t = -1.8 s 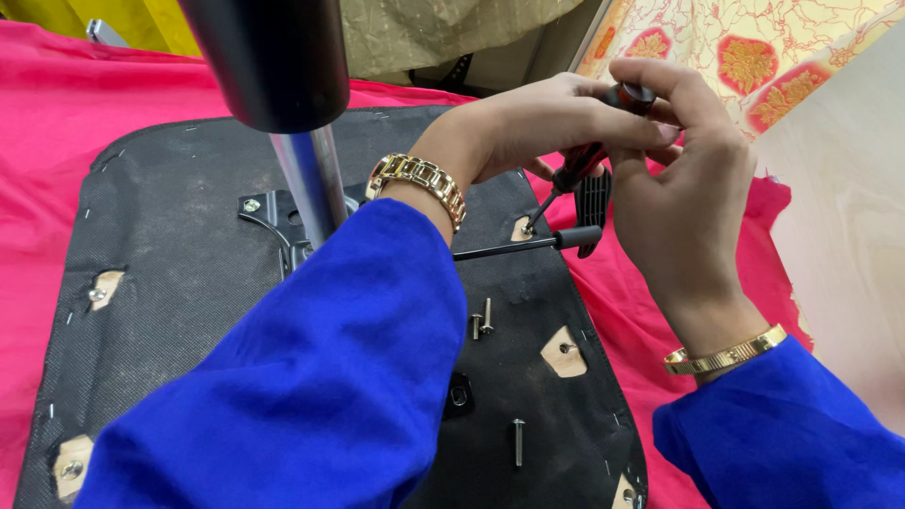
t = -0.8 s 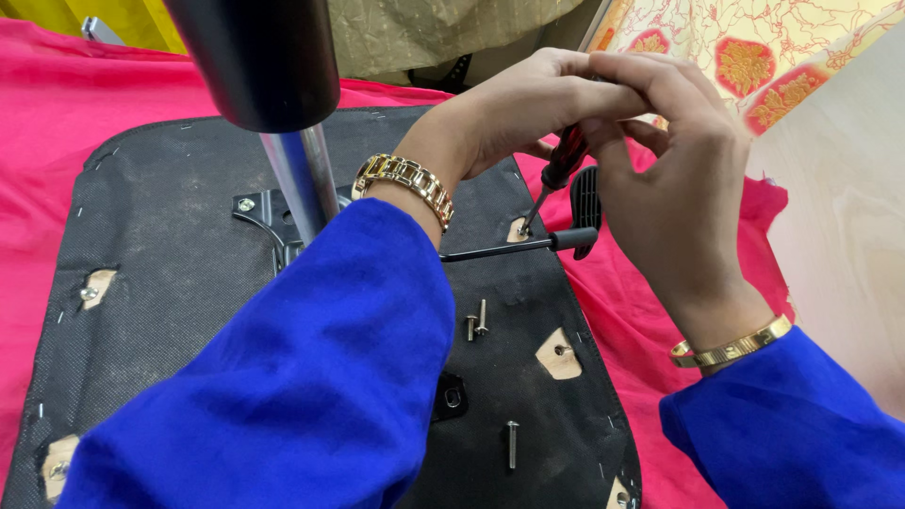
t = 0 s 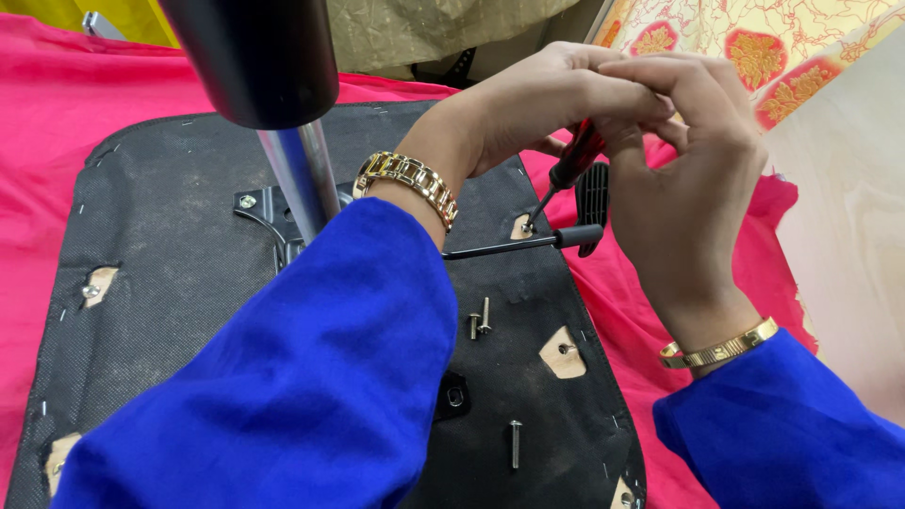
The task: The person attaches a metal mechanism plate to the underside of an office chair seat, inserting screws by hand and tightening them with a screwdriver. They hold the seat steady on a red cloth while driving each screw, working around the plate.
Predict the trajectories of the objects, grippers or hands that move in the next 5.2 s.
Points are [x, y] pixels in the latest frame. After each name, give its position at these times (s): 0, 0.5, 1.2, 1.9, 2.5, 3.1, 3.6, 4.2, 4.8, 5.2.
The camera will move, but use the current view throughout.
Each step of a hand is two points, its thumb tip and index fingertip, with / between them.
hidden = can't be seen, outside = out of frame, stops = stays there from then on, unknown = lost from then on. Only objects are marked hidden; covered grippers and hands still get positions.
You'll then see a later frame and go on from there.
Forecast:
left hand: [657, 115]/[661, 114] [667, 118]/[667, 109] [665, 95]/[672, 84] [670, 108]/[671, 96] [659, 104]/[667, 95] [658, 123]/[660, 117] [666, 105]/[676, 94] [658, 88]/[654, 86] [665, 70]/[637, 107] [666, 39]/[665, 71]
right hand: [609, 107]/[620, 65] [604, 112]/[611, 75] [617, 137]/[612, 81] [621, 132]/[634, 68] [604, 113]/[634, 54] [576, 125]/[612, 58] [601, 106]/[638, 52] [611, 87]/[627, 46] [569, 200]/[688, 122] [481, 302]/[496, 249]

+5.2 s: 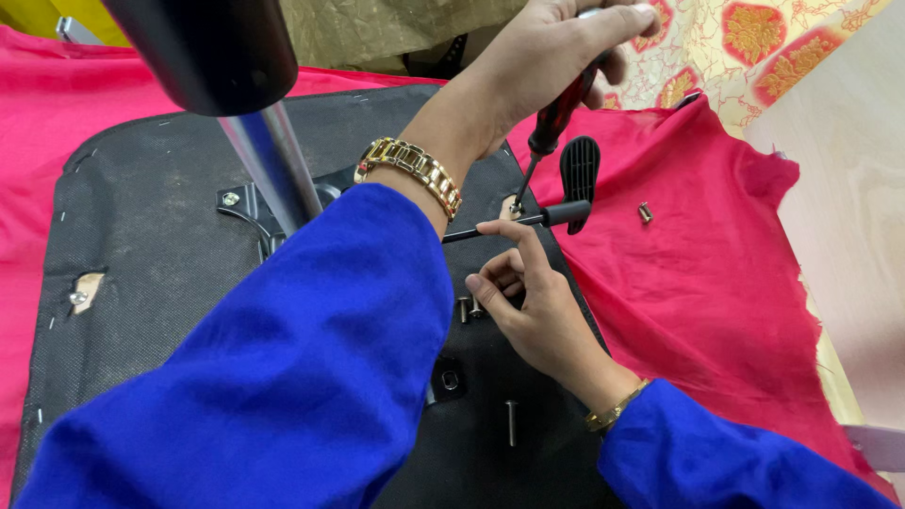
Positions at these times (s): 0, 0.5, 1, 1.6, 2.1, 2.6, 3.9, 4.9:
left hand: [642, 7]/[644, 41] [627, 7]/[628, 22] [619, 11]/[624, 46] [633, 49]/[626, 26] [627, 31]/[626, 54] [625, 47]/[597, 86] [629, 36]/[603, 53] [629, 25]/[620, 16]
right hand: [474, 283]/[486, 230] [469, 295]/[481, 229] [474, 294]/[482, 230] [475, 292]/[483, 227] [473, 295]/[479, 229] [477, 288]/[483, 225] [584, 208]/[595, 186] [579, 59]/outside

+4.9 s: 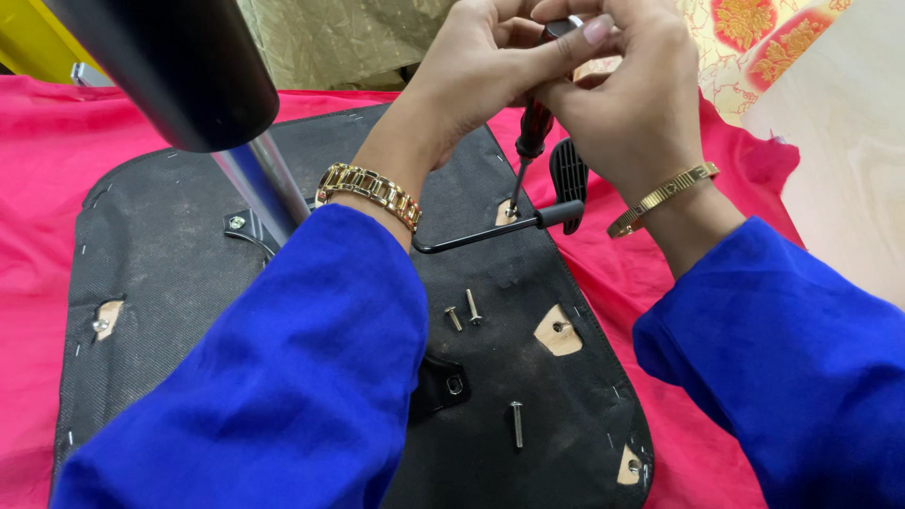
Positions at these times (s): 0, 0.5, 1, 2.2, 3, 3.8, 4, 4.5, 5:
red and black screwdriver: [536, 120] [554, 108] [554, 111] [541, 126] [547, 124] [548, 123] [544, 123] stops
left hand: [598, 28]/[593, 18] [583, 27]/[583, 40] [567, 104]/[569, 77] [572, 110]/[582, 85] [568, 123]/[576, 97] [566, 125]/[581, 104] [568, 125]/[581, 104] [564, 125]/[573, 107] [563, 123]/[572, 104]
right hand: [553, 64]/[546, 4] [567, 27]/outside [568, 22]/outside [537, 24]/[544, 14] [548, 28]/[556, 30] [567, 39]/[557, 23] [547, 40]/[552, 31] [546, 46]/[552, 7] [557, 45]/outside

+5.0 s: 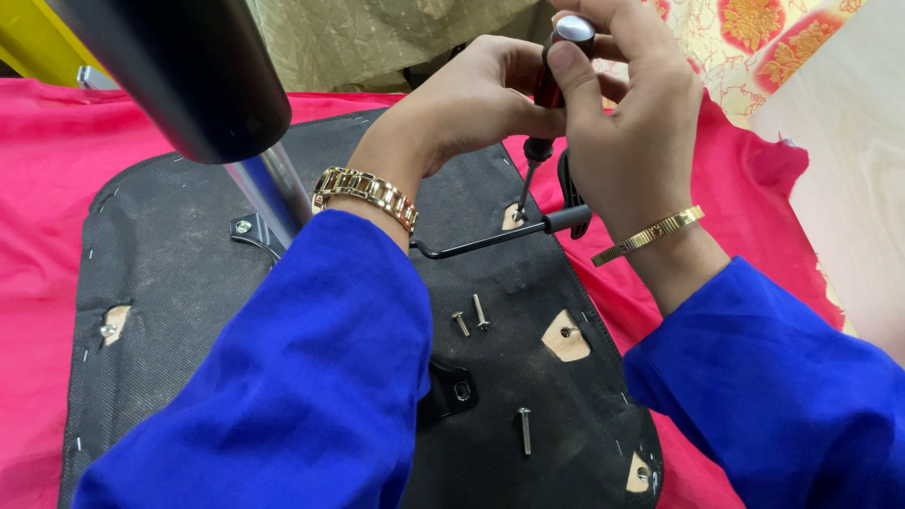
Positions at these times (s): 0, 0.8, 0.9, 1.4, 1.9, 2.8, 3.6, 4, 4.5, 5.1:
red and black screwdriver: [543, 122] [556, 118] [554, 117] [530, 118] [532, 107] [530, 121] [527, 116] [533, 110] [529, 103] [530, 117]
left hand: [568, 125]/[576, 106] [585, 110]/[589, 87] [589, 104]/[593, 68] [589, 91]/[570, 75] [584, 63]/[541, 31] [590, 57]/[571, 67] [574, 46]/[563, 87] [573, 83]/[552, 76] [576, 111]/[531, 34] [582, 105]/[557, 93]
right hand: [562, 47]/outside [563, 31]/[569, 9] [580, 31]/[571, 9] [527, 168]/[578, 118] [457, 264]/[471, 204] [483, 266]/[506, 199] [495, 267]/[497, 204] [500, 264]/[499, 202] [506, 264]/[509, 209] [503, 270]/[502, 217]

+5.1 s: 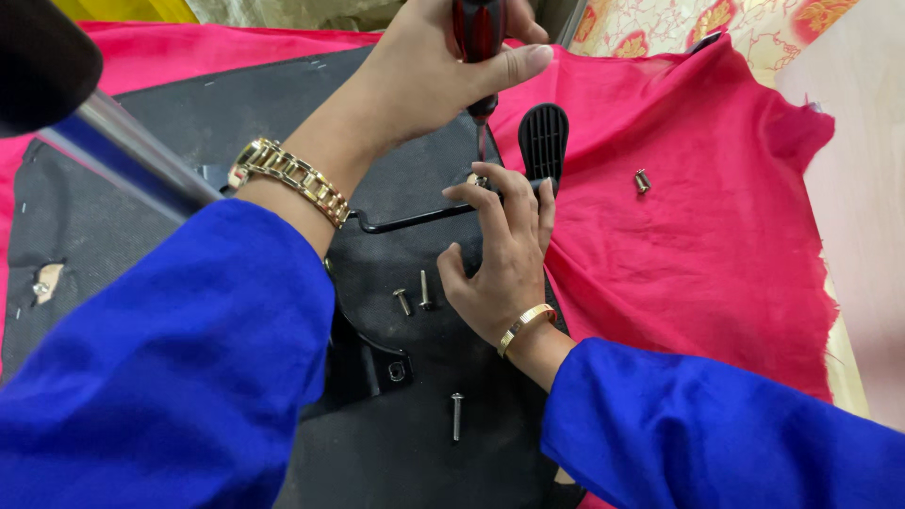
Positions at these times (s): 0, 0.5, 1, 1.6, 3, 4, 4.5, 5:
red and black screwdriver: [481, 76] [487, 87] [493, 73] [515, 75] [488, 75] [508, 72] [508, 76] [515, 79]
left hand: [540, 65]/[516, 48] [552, 66]/[535, 81] [529, 20]/[530, 55] [558, 11]/[563, 49] outside/[498, 28] outside outside/[543, 3] outside
right hand: [456, 251]/[453, 193] [448, 244]/[441, 197] [447, 252]/[435, 206] [445, 247]/[437, 208] [451, 251]/[444, 213] [513, 147]/[592, 71] outside outside

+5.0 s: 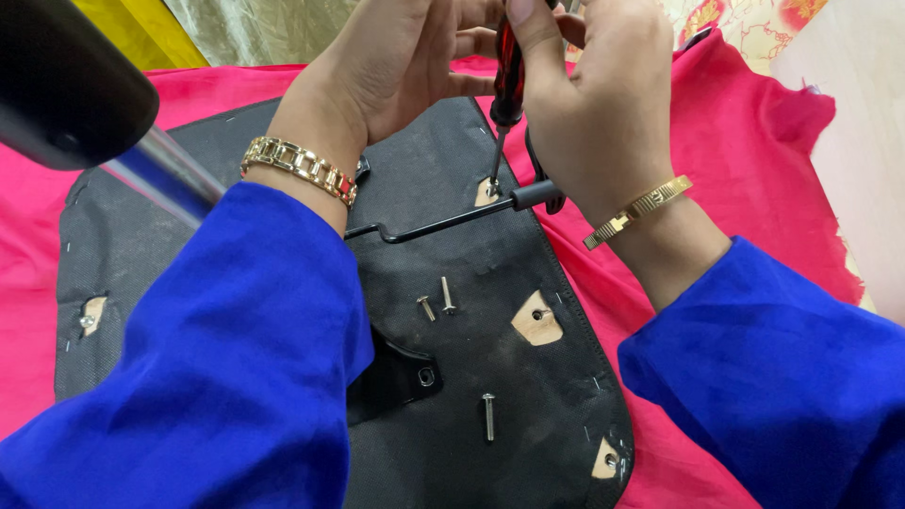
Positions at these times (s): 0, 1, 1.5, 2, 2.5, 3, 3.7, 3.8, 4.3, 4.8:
red and black screwdriver: [509, 82] [513, 85] [510, 80] [503, 87] [503, 82] [505, 89] [530, 87] [531, 86] [508, 75] [498, 74]
left hand: outside/[538, 6] outside outside/[548, 15] outside/[554, 23] outside/[547, 14] outside/[557, 19] outside/[583, 59] outside/[584, 64] outside/[571, 49] outside/[547, 53]
right hand: outside/[515, 2] outside [495, 18]/outside [532, 11]/outside outside [512, 1]/outside [538, 8]/outside [540, 10]/outside [537, 10]/outside outside

